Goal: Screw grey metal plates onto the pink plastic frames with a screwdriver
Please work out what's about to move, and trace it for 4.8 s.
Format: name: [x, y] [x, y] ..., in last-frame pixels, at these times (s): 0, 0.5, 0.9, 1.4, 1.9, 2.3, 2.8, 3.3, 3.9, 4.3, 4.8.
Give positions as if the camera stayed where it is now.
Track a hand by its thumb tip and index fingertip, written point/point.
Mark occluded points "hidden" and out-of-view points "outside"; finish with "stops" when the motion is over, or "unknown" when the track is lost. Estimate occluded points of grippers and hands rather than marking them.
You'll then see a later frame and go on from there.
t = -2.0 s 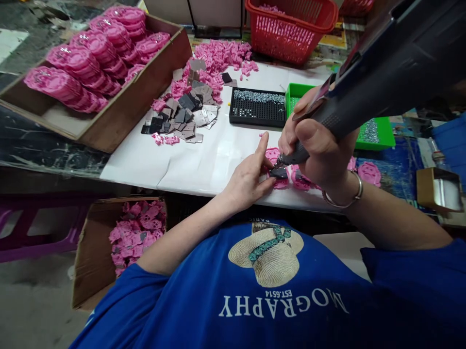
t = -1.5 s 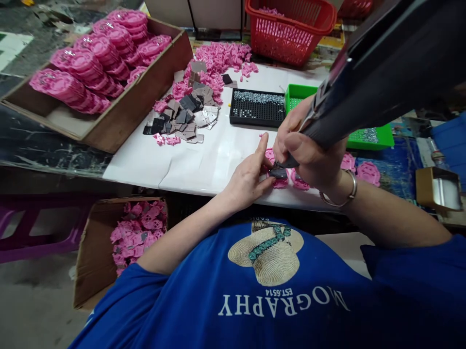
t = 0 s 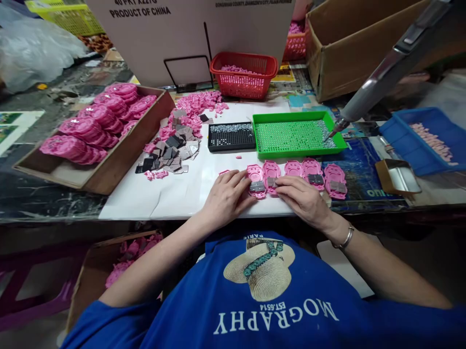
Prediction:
green plastic screw tray: [297, 134] [297, 134] [297, 134] [296, 133] [304, 128] stops
pink plastic frame with grey plate: [227, 178] [207, 182] [208, 187] [208, 187] [208, 187] [208, 187] [208, 187] [203, 186] [193, 187] [193, 191] [193, 191]
pink plastic frame with grey plate: [256, 181] [236, 185] [238, 185] [233, 181] [233, 181] [233, 181] [233, 181] [226, 185] [219, 186] [213, 187] [213, 187]
pink plastic frame with grey plate: [272, 177] [262, 181] [262, 181] [262, 181] [262, 181] [262, 176] [252, 177] [246, 186] [238, 186] stops
pink plastic frame with grey plate: [293, 173] [293, 173] [289, 177] [282, 180] [282, 180] [283, 174] [276, 176] [260, 182] [260, 182] [254, 175] [255, 181]
pink plastic frame with grey plate: [314, 174] [314, 174] [314, 174] [314, 174] [314, 174] [314, 174] [302, 175] [284, 177] [276, 178] [272, 180] [272, 180]
pink plastic frame with grey plate: [335, 181] [335, 181] [335, 181] [335, 181] [335, 181] [335, 181] hidden hidden [295, 180] [293, 183] [293, 183]
left hand: [258, 198]/[254, 182] [234, 204]/[233, 186] [251, 205]/[251, 184] [260, 200]/[261, 185] [260, 200]/[259, 186] [291, 207]/[294, 190] [280, 200]/[285, 182] [243, 209]/[243, 179] [241, 209]/[242, 182] [282, 212]/[283, 184] [256, 210]/[258, 180]
right hand: [279, 195]/[272, 191] [272, 206]/[266, 203] [286, 198]/[283, 181] [284, 160]/[280, 151] [289, 145]/[283, 144] [301, 152]/[288, 142] [301, 190]/[296, 174] [286, 193]/[278, 176] [280, 173]/[273, 159] [280, 143]/[274, 143] [277, 169]/[270, 152]

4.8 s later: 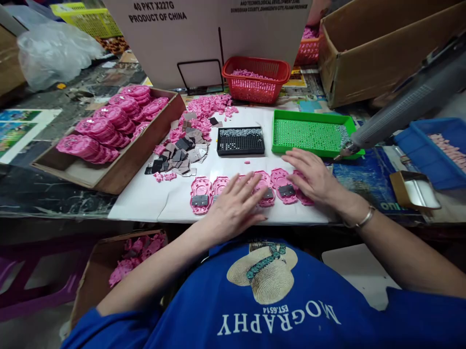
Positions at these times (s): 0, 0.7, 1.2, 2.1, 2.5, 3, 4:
left hand: [264, 218]/[267, 187] [239, 206]/[233, 177] [249, 214]/[252, 195] [267, 205]/[272, 190] [264, 205]/[272, 191] stops
right hand: [287, 176]/[280, 158] [264, 174]/[257, 168] [252, 156]/[248, 159] [250, 169]/[255, 174] [249, 167]/[254, 170] [248, 167]/[255, 171] [248, 154]/[252, 161]

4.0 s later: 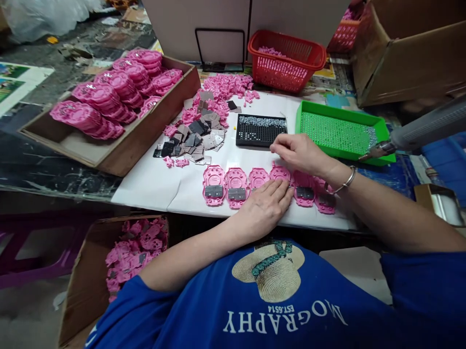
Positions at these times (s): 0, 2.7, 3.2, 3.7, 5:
left hand: [282, 204]/[293, 190] [217, 87]/[223, 86] [199, 186]/[207, 177] [222, 196]/[229, 191] [196, 182]/[193, 167]
right hand: [272, 147]/[274, 156] [209, 102]/[224, 107] [196, 150]/[215, 152] [201, 165]/[215, 163] unknown

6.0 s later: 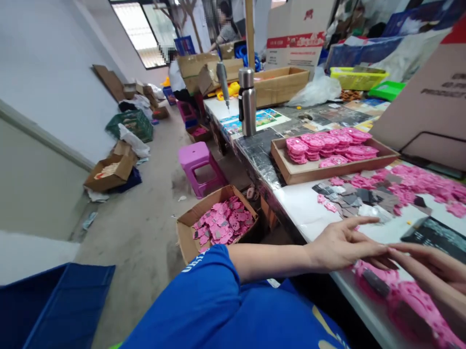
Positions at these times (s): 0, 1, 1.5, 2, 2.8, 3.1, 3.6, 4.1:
left hand: [393, 250]/[379, 220] [377, 298]/[382, 278] [379, 299]/[383, 278] [378, 298]/[384, 278] [448, 299]/[441, 295] outside/[457, 287] outside/[442, 286] outside/[448, 287]
right hand: [393, 256]/[387, 249] [381, 244]/[383, 253] unknown

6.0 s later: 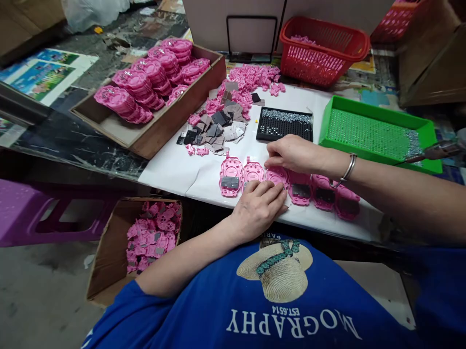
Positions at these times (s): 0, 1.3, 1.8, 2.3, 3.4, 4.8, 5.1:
pink plastic frame with grey plate: [324, 192] [324, 192] [325, 181] stops
pink plastic frame with grey plate: [347, 202] [347, 202] [347, 202] [347, 202] [347, 202] [353, 194] [354, 193]
left hand: [288, 206]/[288, 193] [330, 214]/[332, 202] [334, 214]/[335, 200] [324, 209]/[334, 199] [323, 208]/[332, 200] [344, 219]/[356, 205] [345, 220]/[356, 205]

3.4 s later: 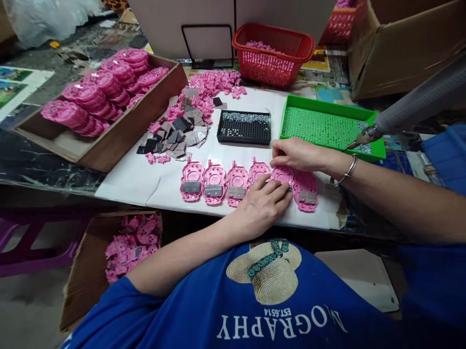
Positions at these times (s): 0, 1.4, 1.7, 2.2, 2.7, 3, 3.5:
left hand: [283, 203]/[291, 195] [303, 212]/[313, 197] stops
right hand: [272, 163]/[276, 163] [298, 165]/[298, 169] [296, 166]/[299, 171] [293, 167]/[302, 169] [296, 162]/[300, 167] [295, 164]/[301, 169] [291, 168]/[300, 168]

